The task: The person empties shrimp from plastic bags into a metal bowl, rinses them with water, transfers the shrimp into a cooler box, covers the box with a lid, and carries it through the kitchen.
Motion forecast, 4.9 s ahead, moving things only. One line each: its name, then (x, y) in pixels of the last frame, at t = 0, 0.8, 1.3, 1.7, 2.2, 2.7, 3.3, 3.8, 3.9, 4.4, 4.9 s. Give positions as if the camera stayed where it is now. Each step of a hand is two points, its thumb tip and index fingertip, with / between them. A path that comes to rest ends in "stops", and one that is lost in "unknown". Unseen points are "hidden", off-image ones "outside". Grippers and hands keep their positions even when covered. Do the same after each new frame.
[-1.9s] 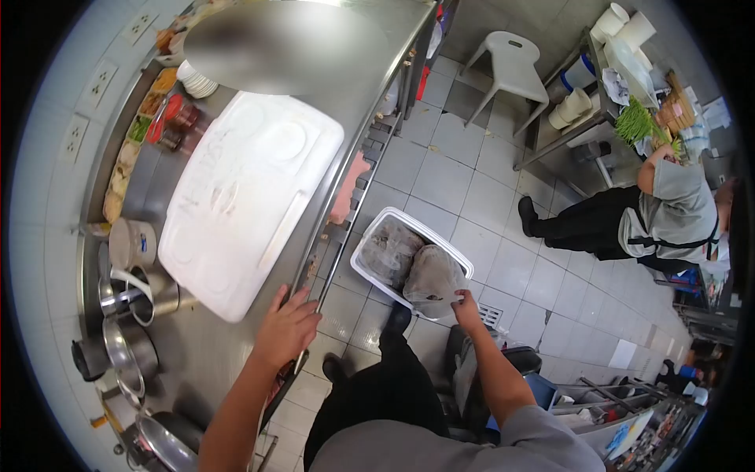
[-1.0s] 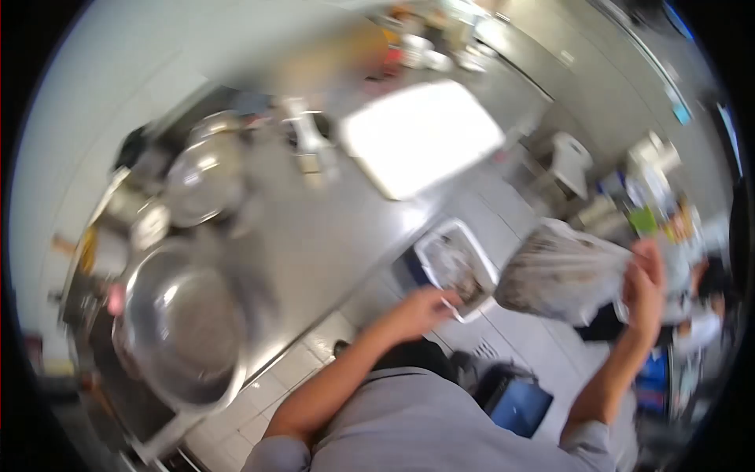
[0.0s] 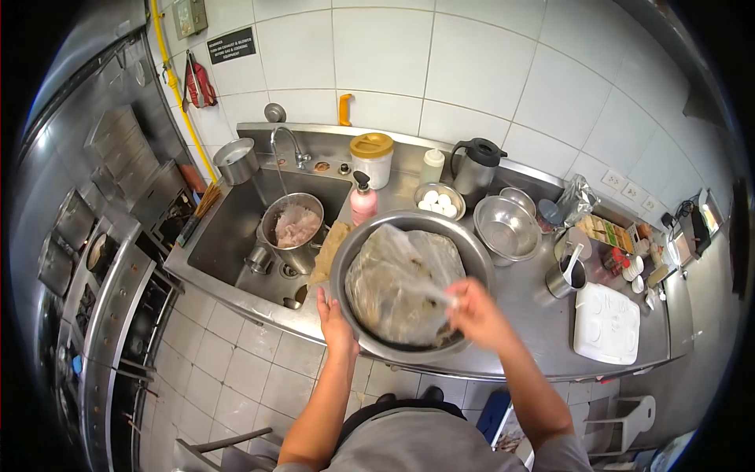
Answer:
clear plastic shrimp bag: (401, 287) (400, 292) (398, 278) (395, 272) (413, 287) (415, 286) (442, 212) (450, 194) (437, 203) (402, 171) (373, 203)
left hand: (335, 299)/(323, 285) (333, 299)/(321, 285) (337, 305)/(327, 291) (335, 309)/(324, 295) (372, 244)/(366, 227) (373, 219)/(375, 198) (415, 121)/(416, 98) (466, 113)/(439, 66) (460, 153)/(427, 84) (382, 93)/(357, 57) (341, 213)/(301, 187)
right hand: (448, 309)/(447, 291) (388, 235)/(392, 226) (383, 192)/(393, 201) (417, 316)/(425, 310) (452, 259)/(451, 250) (466, 251)/(474, 250) (484, 170)/(490, 177) (458, 107)/(466, 117) (447, 103)/(456, 113) (424, 197)/(421, 133) (417, 197)/(399, 178)

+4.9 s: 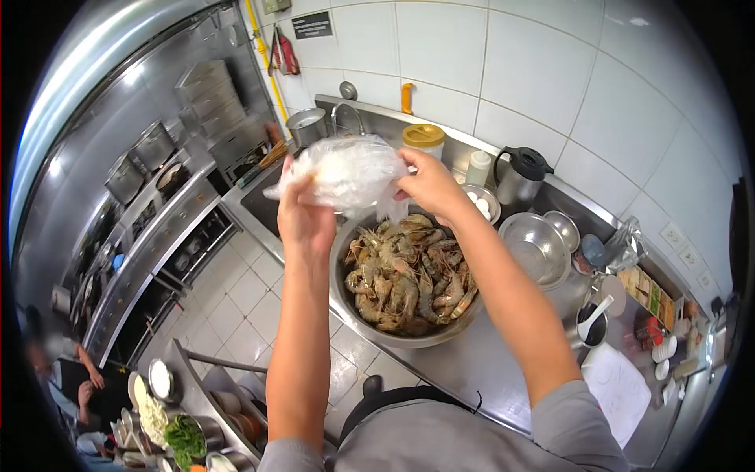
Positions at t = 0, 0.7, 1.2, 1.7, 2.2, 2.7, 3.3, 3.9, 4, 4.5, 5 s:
clear plastic shrimp bag: (348, 175) (317, 394) outside outside hidden hidden hidden hidden hidden hidden hidden
left hand: (307, 175)/(296, 151) (301, 405)/(274, 387) outside unknown
right hand: (394, 179)/(384, 159) (365, 400)/(345, 371) (362, 416)/(353, 406) (380, 407)/(374, 398) (406, 428)/(398, 423) (416, 444)/(413, 435) (496, 460)/(498, 456) outside outside (492, 458)/(502, 466) (496, 459)/(499, 460)

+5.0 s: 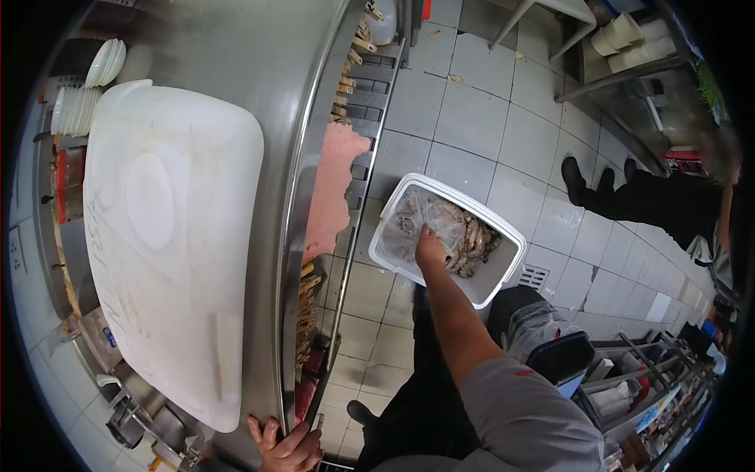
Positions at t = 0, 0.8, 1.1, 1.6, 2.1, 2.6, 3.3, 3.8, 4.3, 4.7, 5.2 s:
clear plastic shrimp bag: (425, 224) (438, 253) (489, 300) outside hidden outside outside outside outside outside outside
left hand: (313, 444)/(315, 435) (312, 442)/(313, 438) (310, 449)/(309, 444) (310, 464)/(306, 460) outside outside outside outside outside outside outside
right hand: (422, 237)/(426, 223) (460, 268)/(466, 273) (518, 304)/(516, 310) outside unknown

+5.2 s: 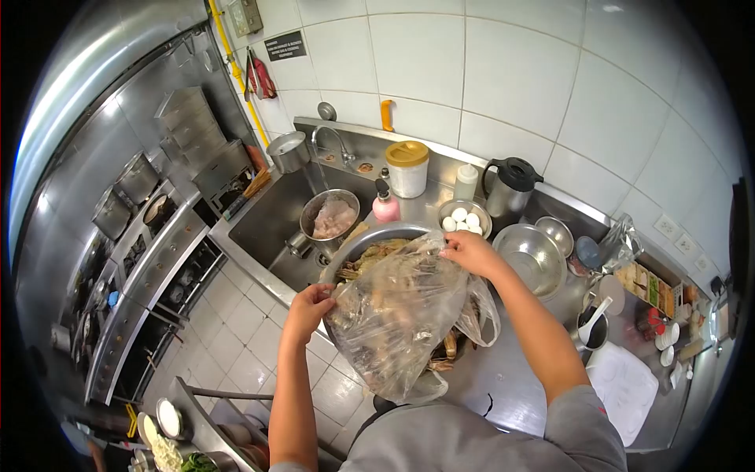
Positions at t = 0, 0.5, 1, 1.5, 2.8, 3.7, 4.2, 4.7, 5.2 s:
clear plastic shrimp bag: (403, 313) (404, 274) (386, 271) (374, 272) (467, 193) (303, 186) (175, 263) (170, 260) (172, 226)
left hand: (332, 297)/(330, 284) (331, 230)/(328, 211) (348, 217)/(343, 193) (310, 292)/(310, 278) (354, 312)/(339, 288) (251, 290)/(248, 270) (185, 253)/(176, 244) (155, 250)/(162, 250) (169, 217)/(172, 220)
right hand: (444, 248)/(445, 236) (413, 167)/(419, 173) (428, 230)/(431, 216) (385, 216)/(383, 205) (546, 122)/(531, 112) (307, 96)/(307, 95) (173, 256)/(165, 245) (345, 292)/(349, 295) (354, 312)/(361, 312)

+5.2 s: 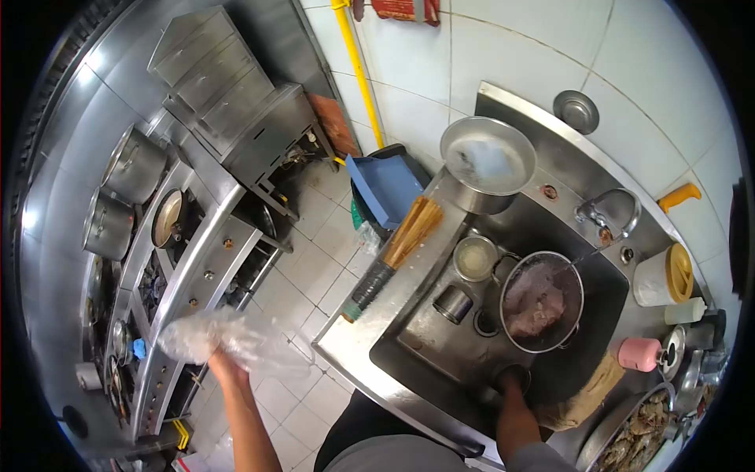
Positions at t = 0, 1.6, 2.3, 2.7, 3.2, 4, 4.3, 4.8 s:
large metal bowl: (631, 434) (631, 434) (631, 434) (619, 443) (613, 430) (564, 409) (540, 344) (542, 309)

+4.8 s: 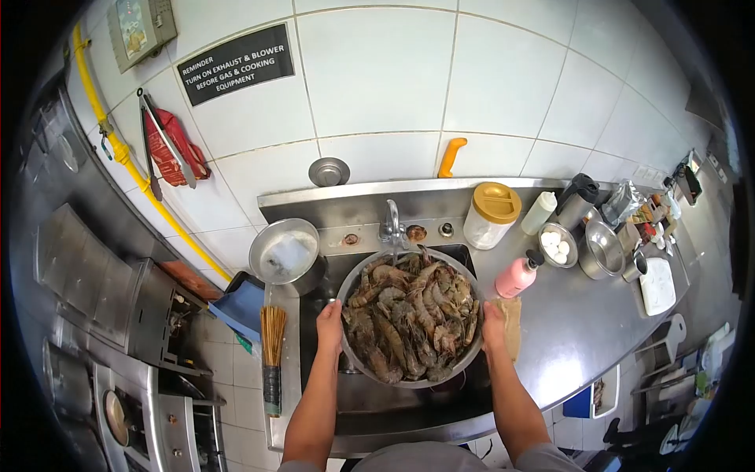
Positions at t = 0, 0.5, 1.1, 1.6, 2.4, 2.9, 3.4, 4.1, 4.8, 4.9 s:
left hand: (337, 298)/(343, 299) (326, 294)/(336, 291) (401, 369)/(368, 332) (392, 371)/(369, 327) (389, 231)/(390, 236) (525, 321)/(530, 330) (631, 395)/(633, 395) (655, 346)/(656, 346) stops
right hand: (487, 300)/(479, 299) (485, 297)/(477, 296) (484, 315)/(494, 303) (498, 370)/(515, 353) (566, 441)/(568, 435) outside (582, 456)/(577, 456) (605, 434)/(602, 435) (620, 398)/(619, 400) (617, 398)/(618, 400)

